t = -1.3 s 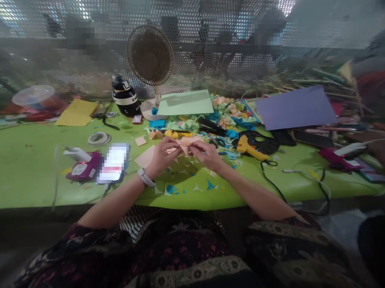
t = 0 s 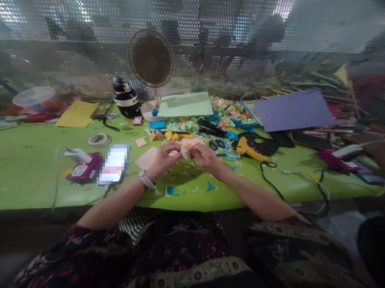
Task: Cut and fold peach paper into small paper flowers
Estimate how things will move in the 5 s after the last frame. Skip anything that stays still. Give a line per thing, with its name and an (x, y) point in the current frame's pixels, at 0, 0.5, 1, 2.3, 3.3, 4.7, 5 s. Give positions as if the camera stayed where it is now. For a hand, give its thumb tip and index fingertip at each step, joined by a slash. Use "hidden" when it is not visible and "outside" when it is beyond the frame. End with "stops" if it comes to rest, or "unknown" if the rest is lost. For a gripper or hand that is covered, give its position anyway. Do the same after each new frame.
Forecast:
folded peach paper flower: (186, 150) (188, 150) (189, 150) (187, 148) (186, 145) (198, 135) (203, 161)
left hand: (188, 153)/(183, 155) (185, 150)/(186, 154) (183, 149)/(184, 151) (181, 151)/(183, 153) (181, 151)/(180, 137) (179, 147)/(178, 138) (178, 146)/(177, 137)
right hand: (191, 150)/(191, 157) (193, 149)/(192, 155) (193, 148)/(194, 155) (185, 159)/(183, 137) (191, 150)/(186, 149) (198, 140)/(198, 143) (203, 154)/(203, 156)

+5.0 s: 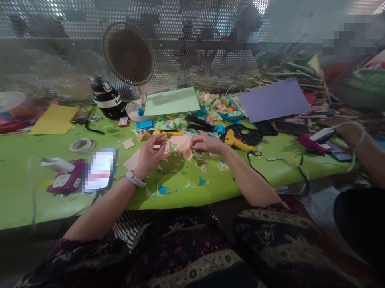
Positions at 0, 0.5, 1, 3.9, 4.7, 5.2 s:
small peach paper square: (128, 144) (128, 144) (128, 144) (128, 144) (155, 139) (175, 135)
left hand: (167, 144)/(165, 136) (159, 139)/(158, 131) (149, 139)/(149, 135) (146, 158)/(143, 149) (130, 144)/(126, 148) (167, 140)/(172, 134)
right hand: (192, 149)/(192, 152) (203, 127)/(203, 131) (214, 117)/(213, 121) (202, 141)/(198, 142) (207, 135)/(203, 136) (198, 135)/(194, 143)

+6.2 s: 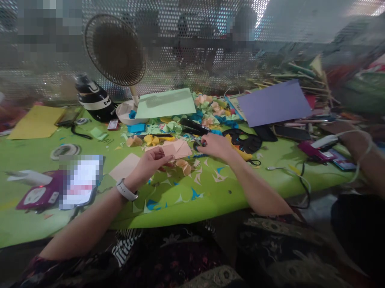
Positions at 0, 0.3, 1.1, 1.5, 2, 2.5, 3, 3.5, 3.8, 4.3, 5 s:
small peach paper square: (169, 150) (168, 150) (164, 147) (160, 147) (157, 145) (158, 147) (158, 146) (157, 146) (158, 147) (160, 149) (164, 152)
scissors with blue-black handles: (199, 145) (200, 144) (204, 144) (201, 148) (188, 157) stops
left hand: (176, 156)/(171, 156) (175, 156)/(171, 154) (172, 153)/(164, 155) (170, 150)/(163, 153) (165, 147)/(166, 149) (167, 148)/(167, 151) (168, 149)/(167, 152) (167, 149)/(166, 152) (168, 150)/(167, 154) (170, 152)/(169, 155) (165, 148)/(164, 154)
right hand: (200, 147)/(203, 146) (201, 149)/(204, 146) (207, 150)/(211, 149) (204, 153)/(205, 149) (183, 167)/(191, 161) (183, 169)/(190, 163) (181, 169)/(188, 163) stops

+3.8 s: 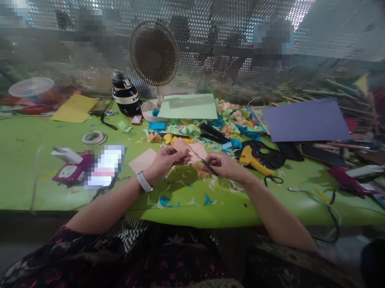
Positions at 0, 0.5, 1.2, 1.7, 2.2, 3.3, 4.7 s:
small peach paper square: (181, 146) (182, 148) (186, 153) (187, 154) (185, 156) stops
scissors with blue-black handles: (204, 162) (204, 162) (204, 161) (204, 162) (202, 164) (201, 164) (220, 152)
left hand: (190, 151)/(187, 154) (192, 153)/(189, 156) (188, 148)/(184, 155) (188, 149)/(185, 154) (182, 150)/(184, 139) (182, 152)/(186, 142) (184, 150)/(188, 143)
right hand: (199, 171)/(207, 168) (199, 169)/(207, 167) (199, 170)/(208, 168) (198, 170)/(208, 168) (197, 173)/(207, 169) (197, 171)/(207, 169) (222, 153)/(224, 154)

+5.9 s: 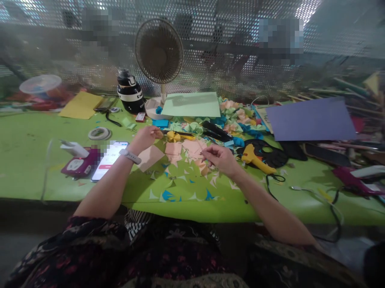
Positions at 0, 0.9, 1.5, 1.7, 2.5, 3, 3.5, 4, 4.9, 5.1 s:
thin peach paper strip: (200, 147) (195, 150) (195, 150) (195, 150) (196, 152) (195, 154) (195, 153) (199, 148) (186, 137) (186, 138)
thin blue quilling tool: hidden hidden hidden hidden hidden hidden hidden hidden (220, 160) (220, 152)
left hand: (157, 135)/(161, 132) (194, 155)/(192, 149) (193, 154)/(190, 146) (193, 154)/(190, 148) (192, 154)/(192, 151) (192, 155)/(191, 156) (192, 156)/(190, 157) (194, 155)/(192, 158) (187, 142)/(187, 143) (188, 143)/(188, 144)
right hand: (201, 152)/(202, 156) (202, 153)/(200, 153) (203, 153)/(201, 153) (203, 153)/(201, 153) (202, 154)/(201, 154) (200, 156)/(201, 157) (201, 155)/(202, 158) (212, 146)/(208, 146) (221, 161)/(220, 161) (222, 155)/(221, 154)

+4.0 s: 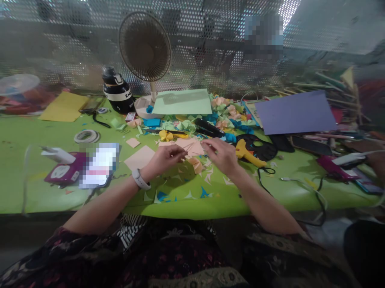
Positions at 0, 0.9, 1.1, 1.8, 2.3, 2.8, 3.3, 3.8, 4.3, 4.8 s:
thin peach paper strip: (191, 146) (178, 135) (178, 137) (188, 147) (188, 147) (189, 149) stops
thin blue quilling tool: hidden (214, 157) (213, 148) (202, 152) (202, 153) (202, 155) stops
left hand: (187, 154)/(185, 157) (180, 141)/(179, 142) (180, 142)/(181, 143) (186, 149)/(187, 150) (188, 152)/(187, 150) (189, 151)/(188, 151) (188, 151)/(188, 151) (188, 151)/(187, 151) (188, 151)/(186, 151) (186, 149)/(184, 151)
right hand: (204, 143)/(201, 144) (215, 158)/(214, 158) (215, 152)/(214, 150) (194, 151)/(198, 157) (194, 152)/(198, 160) (194, 153)/(198, 161) (193, 154)/(198, 163) (193, 155)/(198, 163) (193, 155)/(197, 164) (192, 156)/(189, 158)

